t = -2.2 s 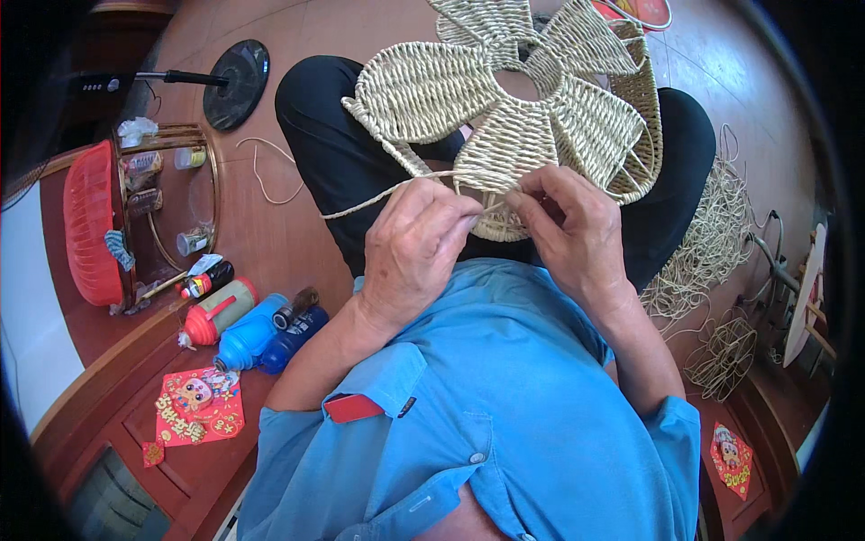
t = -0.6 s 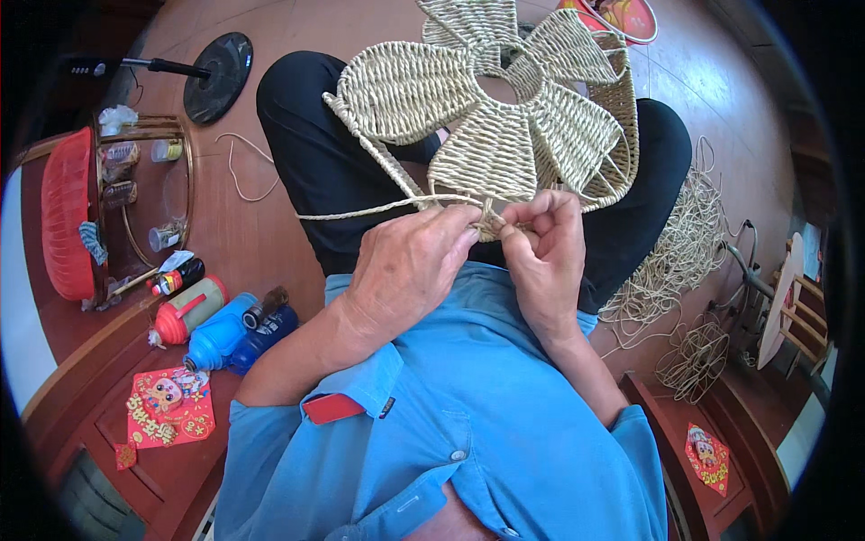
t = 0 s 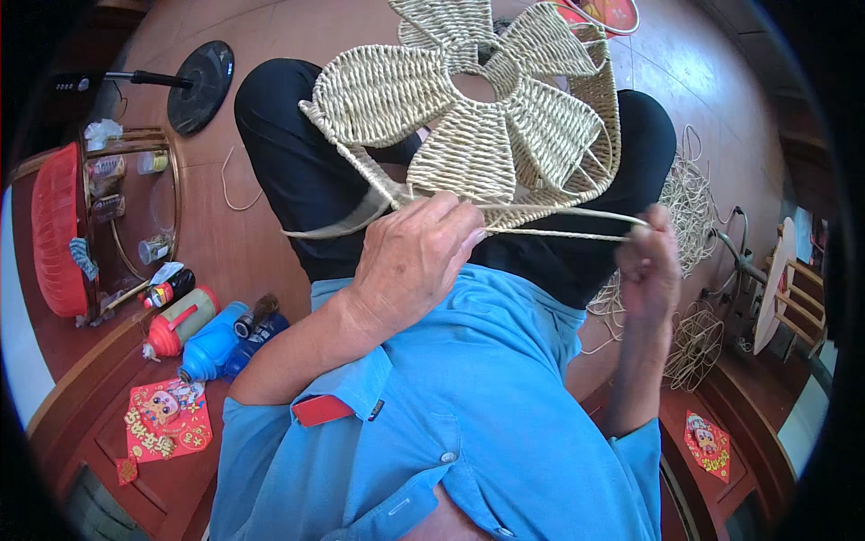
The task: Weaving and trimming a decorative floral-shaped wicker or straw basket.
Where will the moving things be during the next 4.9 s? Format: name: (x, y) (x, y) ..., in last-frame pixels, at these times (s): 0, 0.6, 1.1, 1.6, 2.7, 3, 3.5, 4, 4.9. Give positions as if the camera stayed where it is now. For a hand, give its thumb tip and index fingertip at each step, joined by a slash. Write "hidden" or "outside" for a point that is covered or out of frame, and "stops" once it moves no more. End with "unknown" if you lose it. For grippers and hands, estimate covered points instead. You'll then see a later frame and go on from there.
long straw weaving cord: (568, 212) (638, 265) (562, 222) (595, 218) (590, 211) (594, 211) (579, 199) (558, 198) (565, 206)
left hand: (478, 239)/(472, 228) (487, 229)/(472, 226) (494, 227)/(474, 227) (501, 220)/(478, 222) (475, 226)/(477, 210) (477, 219)/(479, 211) (457, 221)/(460, 219) (432, 203)/(430, 200) (496, 182)/(498, 159)
right hand: (640, 227)/(655, 229) (783, 317)/(781, 326) (609, 271)/(610, 247) (557, 232)/(564, 207) (519, 223)/(506, 171) (512, 222)/(506, 171) (515, 225)/(521, 191) (501, 238)/(502, 225) (454, 262)/(458, 218)

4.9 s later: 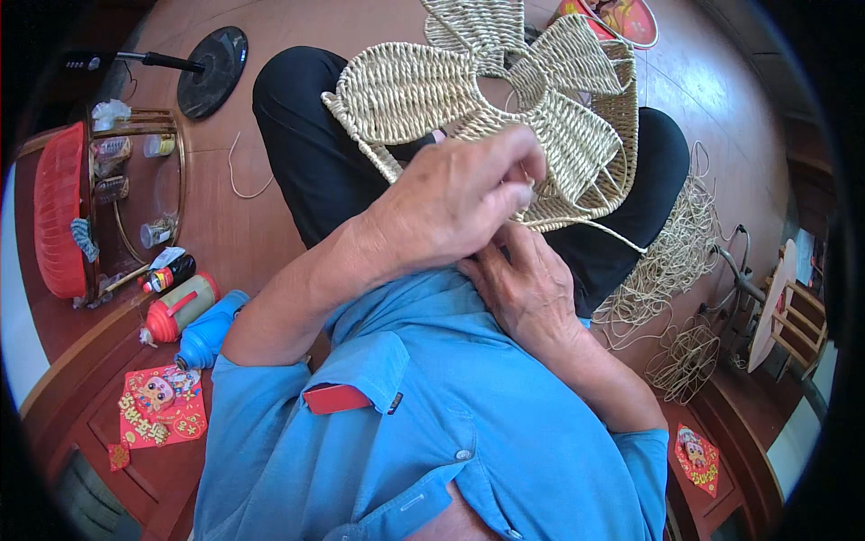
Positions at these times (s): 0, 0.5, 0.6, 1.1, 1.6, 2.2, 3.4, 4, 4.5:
long straw weaving cord: (581, 220) (581, 222) (579, 220) (577, 221) (553, 216) (431, 205) (369, 213) (422, 212) (423, 212)
left hand: (515, 191)/(519, 169) (436, 201)/(444, 168) (441, 215)/(458, 159) (444, 210)/(455, 140) (415, 215)/(418, 192) (296, 174)/(314, 181) (328, 233)/(323, 205) (415, 207)/(417, 202) (420, 218)/(430, 223)
right hand: (466, 267)/(474, 224) (456, 262)/(468, 221) (456, 261)/(470, 217) (472, 266)/(467, 231) (462, 267)/(468, 216) (468, 269)/(471, 232) (438, 224)/(456, 234) (444, 224)/(459, 229) (447, 218)/(452, 210)

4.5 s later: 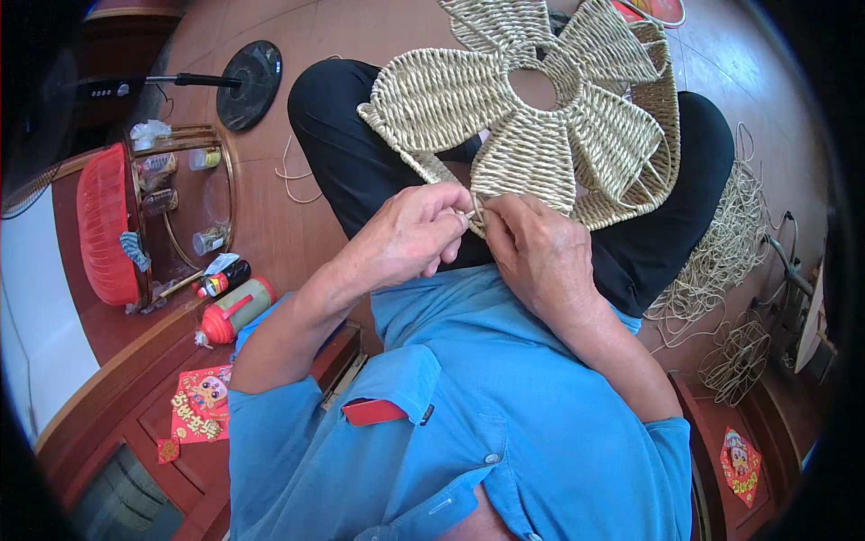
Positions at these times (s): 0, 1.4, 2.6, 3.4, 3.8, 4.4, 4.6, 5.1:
long straw weaving cord: (469, 215) (283, 233) (473, 219) (497, 219) (581, 209) (581, 179) (543, 222) (469, 205)
left hand: (466, 222)/(477, 226) (71, 271)/(82, 268) (469, 222)/(479, 229) (471, 231)/(480, 214) (505, 229)/(509, 219) (506, 239)/(517, 219) (507, 243)/(513, 221) (518, 271)/(520, 228)
right hand: (493, 220)/(498, 212) (483, 219)/(496, 224) (492, 225)/(502, 223) (515, 239)/(525, 242) (652, 222)/(648, 240) (577, 242)/(585, 225) (553, 242)/(564, 233) (541, 226)/(554, 208)

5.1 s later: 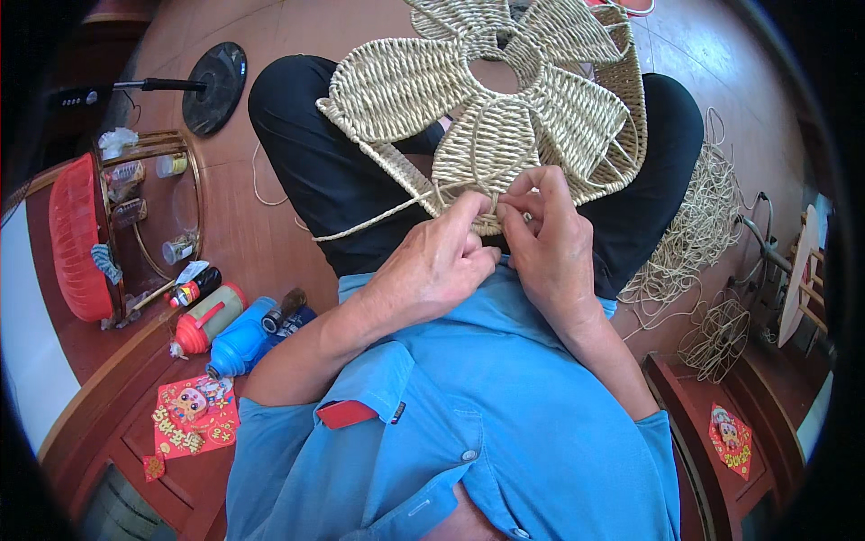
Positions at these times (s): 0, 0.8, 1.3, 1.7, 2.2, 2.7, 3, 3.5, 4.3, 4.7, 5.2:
long straw weaving cord: (432, 193) (574, 207) (651, 242) (594, 225) (566, 194) (609, 175) (617, 184) (617, 200) (604, 195) (499, 204) (329, 193)
left hand: (486, 257)/(486, 215) (513, 223)/(503, 216) (522, 216)/(500, 216) (523, 215)/(500, 215) (527, 214)/(503, 214) (526, 215)/(507, 215) (527, 214)/(508, 214) (522, 213)/(503, 214) (481, 224)/(462, 222) (474, 231)/(447, 230) (85, 178)/(94, 181)
right hand: (507, 211)/(520, 192) (642, 228)/(660, 224) (786, 282)/(784, 287) (754, 253)/(753, 239) (597, 194)/(601, 187) (559, 210)/(553, 181) (550, 216)/(545, 164) (547, 224)/(541, 156) (545, 226)/(537, 151) (527, 237)/(528, 185) (532, 222)/(546, 218)

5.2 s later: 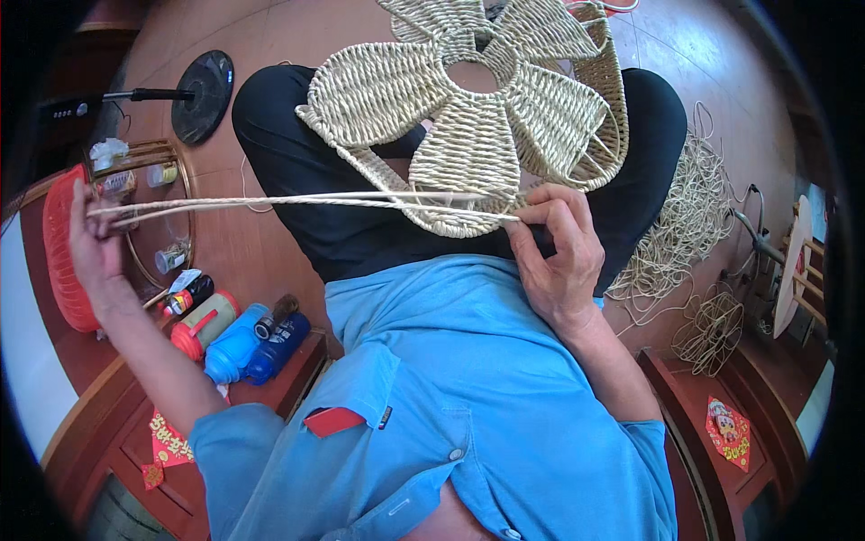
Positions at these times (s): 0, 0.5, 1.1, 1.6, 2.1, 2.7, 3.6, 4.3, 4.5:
long straw weaving cord: (311, 200) (251, 93) (386, 169) (388, 158) (391, 159) (396, 188) (401, 177) (400, 185) (400, 174)
left hand: (77, 189)/(85, 193) (149, 144)/(153, 142) (473, 216)/(481, 199) (491, 213)/(494, 201) (496, 203)/(495, 195) (475, 231)/(517, 163) (483, 225)/(506, 143) (483, 223)/(500, 136) (484, 223)/(499, 136)
right hand: (514, 222)/(527, 218) (518, 222)/(523, 207) (524, 210)/(533, 208) (517, 213)/(524, 208) (520, 214)/(520, 203) (515, 216)/(510, 208) (518, 217)/(514, 213) (514, 222)/(522, 207) (518, 223)/(525, 205)

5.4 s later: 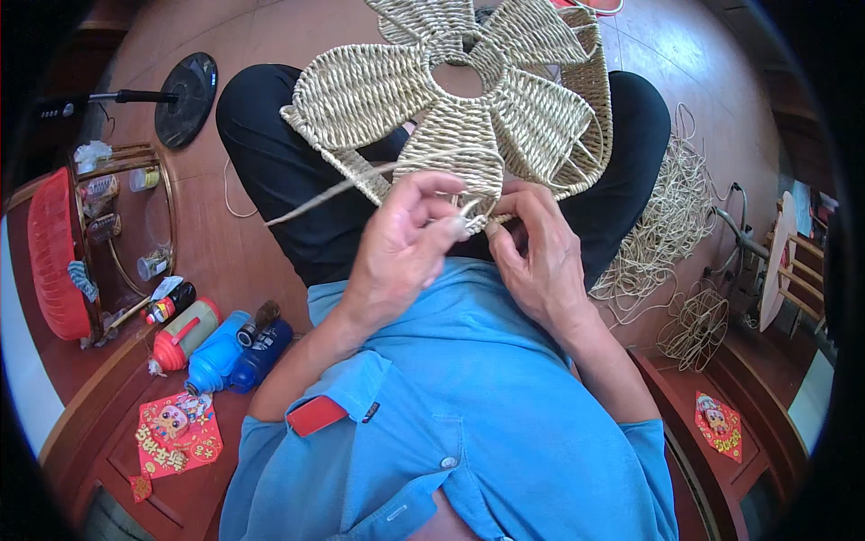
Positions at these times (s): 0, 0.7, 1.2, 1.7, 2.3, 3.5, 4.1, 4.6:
flower-shaped woven straw basket: (456, 107) (475, 102) (462, 106) stops
long straw weaving cord: (406, 166) (436, 159) (451, 149) (406, 158) (434, 194) (334, 195) (308, 211) (271, 224)
left hand: (456, 220)/(452, 183) (448, 71)/(448, 45) (399, 170)/(395, 127) (418, 223)/(418, 135) (419, 213)/(400, 166) (247, 179)/(242, 167) (139, 221)/(145, 214) (103, 234)/(107, 241)
right hand: (495, 233)/(498, 215) (453, 256)/(446, 209) (445, 249)/(451, 219) (446, 253)/(444, 213) (440, 258)/(444, 203) (481, 206)/(484, 158) (640, 147)/(633, 124) (425, 213)/(431, 202)

